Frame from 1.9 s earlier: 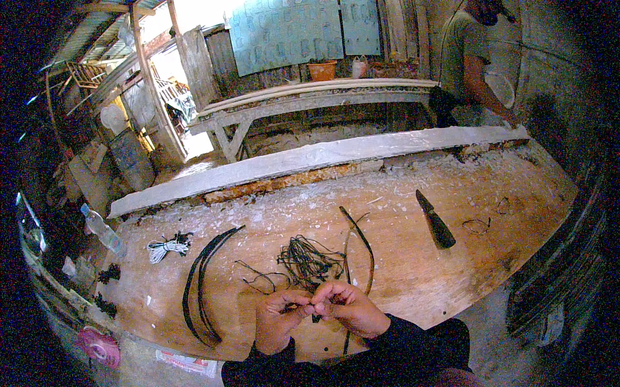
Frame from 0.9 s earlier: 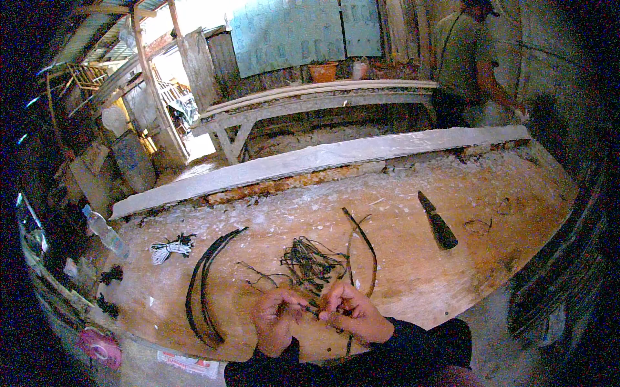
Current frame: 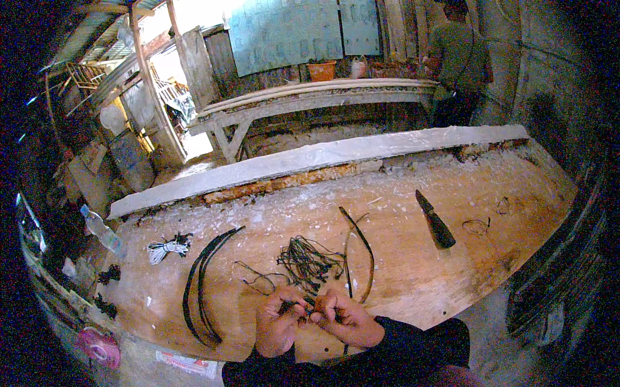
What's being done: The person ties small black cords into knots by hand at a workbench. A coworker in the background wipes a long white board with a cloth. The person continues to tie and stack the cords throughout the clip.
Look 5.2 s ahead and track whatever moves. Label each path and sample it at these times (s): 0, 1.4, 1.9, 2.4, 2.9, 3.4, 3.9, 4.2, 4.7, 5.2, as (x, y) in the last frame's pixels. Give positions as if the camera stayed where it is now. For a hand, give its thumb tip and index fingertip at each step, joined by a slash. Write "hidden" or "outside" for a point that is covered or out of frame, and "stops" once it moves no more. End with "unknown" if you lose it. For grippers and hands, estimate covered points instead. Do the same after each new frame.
black cord strip: (308, 308) (328, 298) (319, 304) (354, 299) (290, 303) (294, 310) (360, 308) (321, 295) (283, 314) (344, 307)
left hand: (302, 305)/(300, 304) (303, 304)/(290, 282) (297, 298)/(272, 271) (354, 352)/(358, 336) (258, 295)/(246, 293) (272, 298)/(267, 298) (364, 361)/(355, 351) (301, 323)/(287, 318) (255, 293)/(248, 289) (331, 340)/(333, 334)
right hand: (312, 318)/(327, 318) (357, 295)/(352, 290) (353, 324)/(347, 314) (351, 271)/(347, 255) (330, 320)/(321, 313) (326, 342)/(318, 335) (355, 268)/(354, 260) (348, 274)/(345, 267) (320, 350)/(308, 343) (343, 283)/(348, 280)

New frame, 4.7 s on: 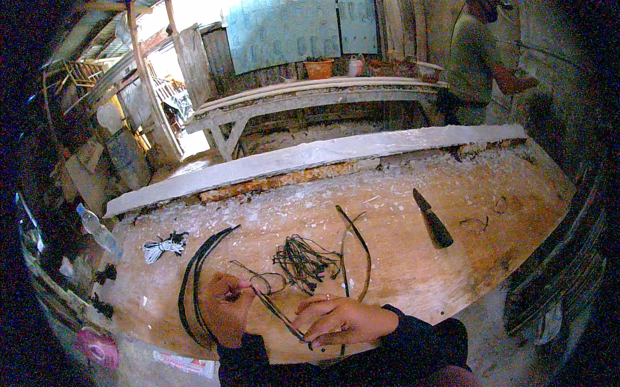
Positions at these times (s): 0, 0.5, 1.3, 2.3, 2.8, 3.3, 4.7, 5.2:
black cord strip: (279, 314) (340, 307) (279, 306) (353, 299) (310, 292) (279, 319) (271, 313) (276, 316)
left hand: (250, 293)/(243, 289) (327, 341)/(330, 334) (248, 292)/(241, 289) (355, 348)/(347, 335) (276, 300)/(270, 296) (251, 290)/(249, 287) (248, 294)/(239, 286) (255, 290)/(247, 287)
right hand: (316, 351)/(304, 344) (339, 283)/(345, 280) (322, 330)/(310, 321) (357, 264)/(359, 254) (341, 294)/(339, 285) (313, 353)/(306, 348) (309, 344)/(298, 338) (308, 349)/(301, 345)

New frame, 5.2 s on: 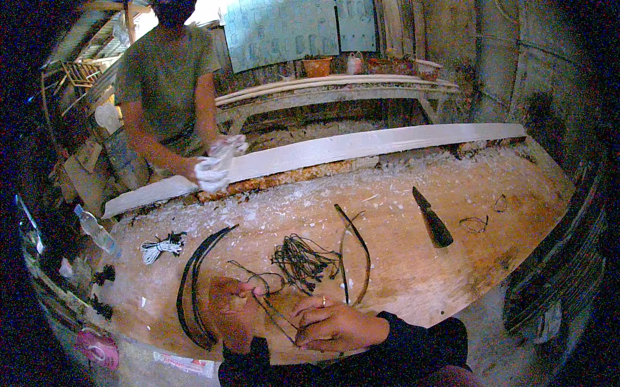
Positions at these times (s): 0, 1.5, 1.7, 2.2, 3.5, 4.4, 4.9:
black cord strip: (275, 317) (267, 319) (276, 319) (338, 311) (310, 269) (300, 262) hidden
left hand: (253, 291)/(246, 288) (245, 297)/(238, 292) (251, 291)/(246, 288) (326, 341)/(330, 334) (266, 254)/(265, 259) (275, 242)/(272, 242) (281, 237)/(280, 230)
right hand: (307, 351)/(300, 346) (305, 357)/(289, 351) (309, 353)/(296, 349) (336, 286)/(338, 283) (352, 282)/(354, 280) (342, 293)/(338, 281) (351, 303)/(351, 300)

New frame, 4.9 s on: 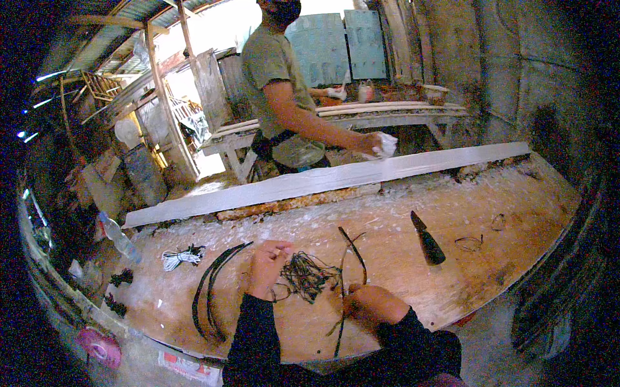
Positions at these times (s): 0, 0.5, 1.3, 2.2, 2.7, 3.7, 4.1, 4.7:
black cord strip: (364, 268) (362, 259) (317, 254) (384, 255) (364, 209) (286, 220) (295, 210) (302, 212)
left hand: (290, 252)/(289, 246) (346, 291)/(344, 282) (255, 237)/(262, 242) (319, 275)/(322, 271) (340, 275)/(339, 275) (340, 272)/(342, 275) stops
right hand: (349, 312)/(349, 309) (349, 288)/(351, 283) (376, 269)/(381, 277) (470, 246)/(461, 225) (401, 255)/(400, 243) (349, 276)/(352, 272) stops

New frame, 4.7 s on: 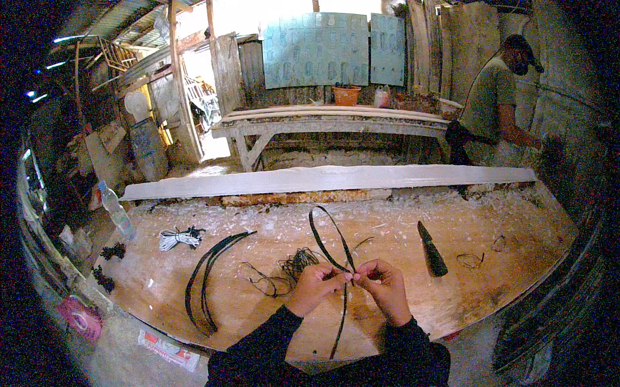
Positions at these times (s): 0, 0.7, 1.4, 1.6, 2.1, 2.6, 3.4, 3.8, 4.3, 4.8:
black cord strip: (316, 207) (330, 201) (304, 207) (302, 206) (291, 210) (291, 211) (272, 249) (276, 265) (276, 257) (341, 211)
left hand: (349, 276)/(349, 278) (348, 276)/(348, 276) (346, 272)/(344, 275) (345, 270)/(348, 273) (342, 268)/(344, 273) (339, 265)/(341, 271) (343, 279)/(346, 276) (345, 287)/(346, 281) (345, 283)/(345, 278) (341, 275)/(340, 262)
right hand: (355, 279)/(361, 274) (353, 283)/(354, 278) (351, 283)/(355, 278) (351, 284)/(356, 280) (349, 287)/(347, 283) (347, 290)/(344, 280) (360, 274)/(357, 273) (355, 277)/(354, 277) (352, 278)/(351, 278) (350, 286)/(347, 281)

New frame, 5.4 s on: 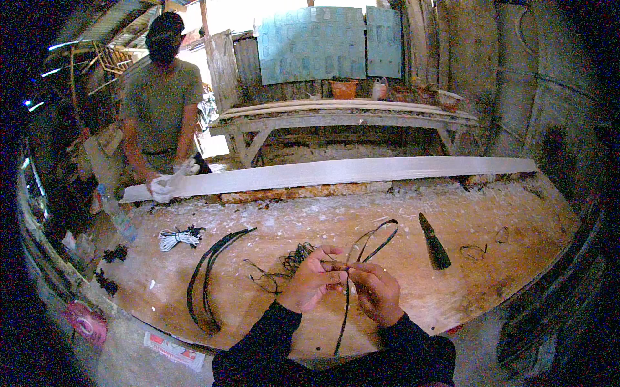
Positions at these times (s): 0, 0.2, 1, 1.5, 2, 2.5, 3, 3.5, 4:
black cord strip: (394, 222) (392, 224) (355, 275) (364, 259) (360, 316) (367, 321) (357, 326) (352, 328) (357, 331)
left hand: (343, 272)/(340, 251) (345, 272)/(339, 252) (351, 277)/(339, 256) (348, 274)/(331, 249) (348, 275)/(334, 250) (347, 276)/(344, 267) (350, 271)/(349, 266) (351, 275)/(352, 267) (351, 281)/(356, 272)

